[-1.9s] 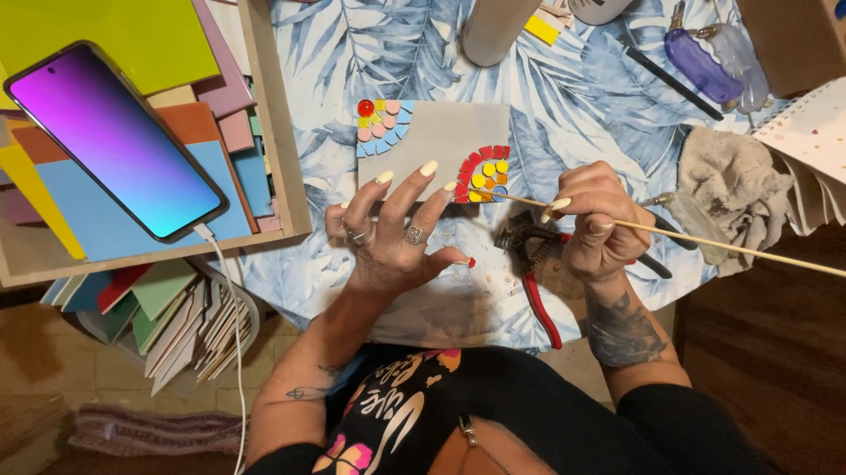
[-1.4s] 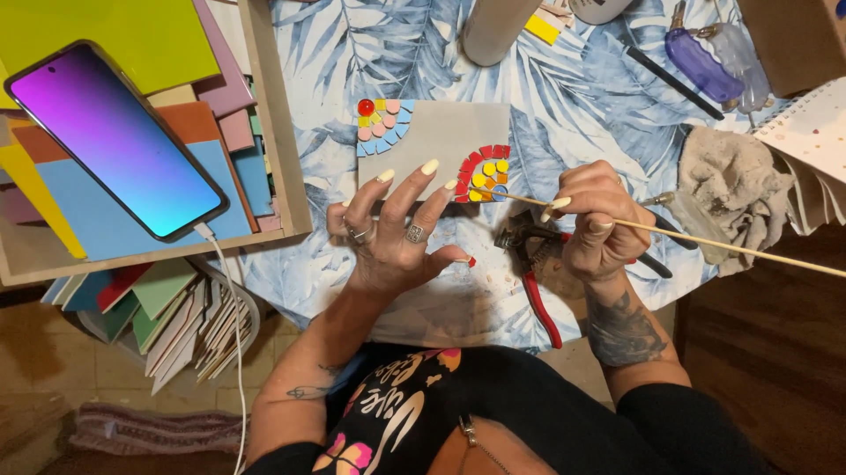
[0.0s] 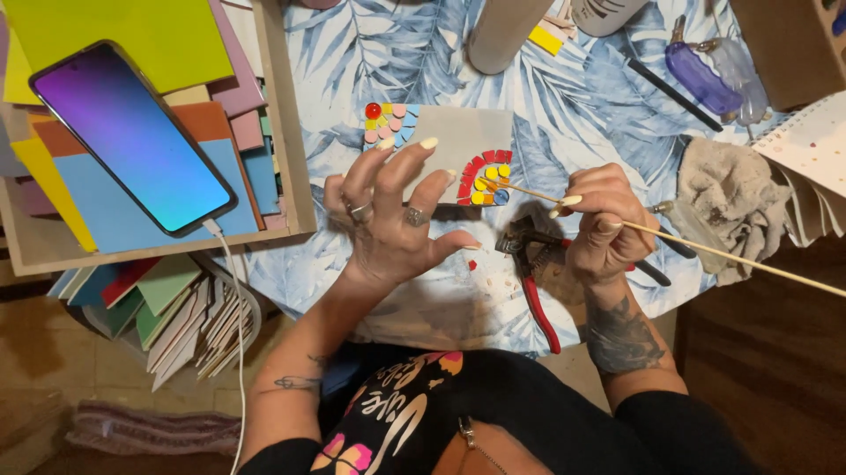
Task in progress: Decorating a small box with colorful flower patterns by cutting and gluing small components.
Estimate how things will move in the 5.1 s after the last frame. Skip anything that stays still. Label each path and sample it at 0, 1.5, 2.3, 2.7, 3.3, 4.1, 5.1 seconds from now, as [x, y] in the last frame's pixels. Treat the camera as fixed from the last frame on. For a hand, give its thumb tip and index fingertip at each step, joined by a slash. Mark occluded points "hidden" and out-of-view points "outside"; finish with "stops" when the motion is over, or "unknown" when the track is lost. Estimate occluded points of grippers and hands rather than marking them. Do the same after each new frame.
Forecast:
long thin wooden skewer: [664, 235] [672, 230] [676, 231] [667, 238] [662, 234] [691, 230] [680, 229]
left hand: [480, 246]/[443, 183] [494, 240]/[454, 178] [507, 232]/[457, 161] [499, 232]/[452, 168] [498, 231]/[452, 169] stops
right hand: [613, 222]/[569, 204] [604, 207]/[564, 196] [609, 202]/[575, 186] [591, 203]/[555, 187] [590, 202]/[556, 186] [628, 207]/[586, 190] [608, 207]/[570, 193]

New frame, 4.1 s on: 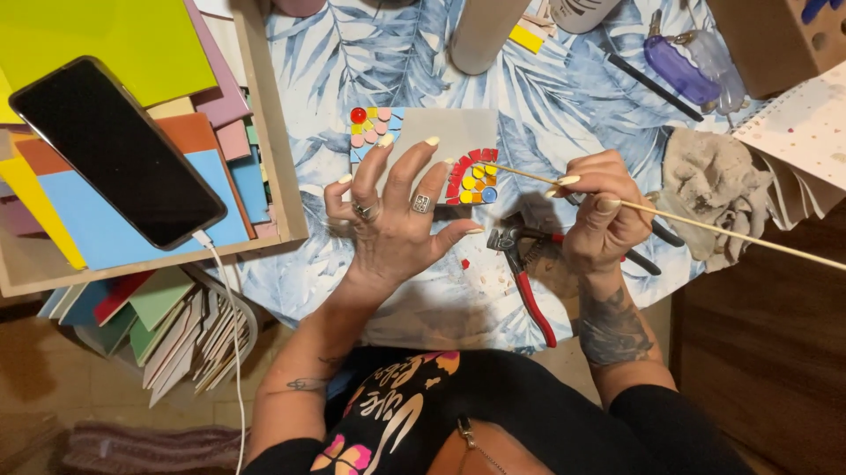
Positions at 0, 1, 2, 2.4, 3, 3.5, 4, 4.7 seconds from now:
left hand: [482, 227]/[438, 167] [479, 225]/[439, 173] [480, 224]/[439, 171] [490, 228]/[445, 165] [497, 216]/[451, 157] [498, 215]/[454, 160] [495, 215]/[453, 161] [490, 218]/[448, 163]
right hand: [609, 197]/[568, 183] [590, 198]/[553, 187] [586, 200]/[550, 191] [601, 198]/[562, 184] [591, 194]/[557, 180] [588, 195]/[555, 180] [600, 193]/[562, 180] [584, 187]/[551, 174]

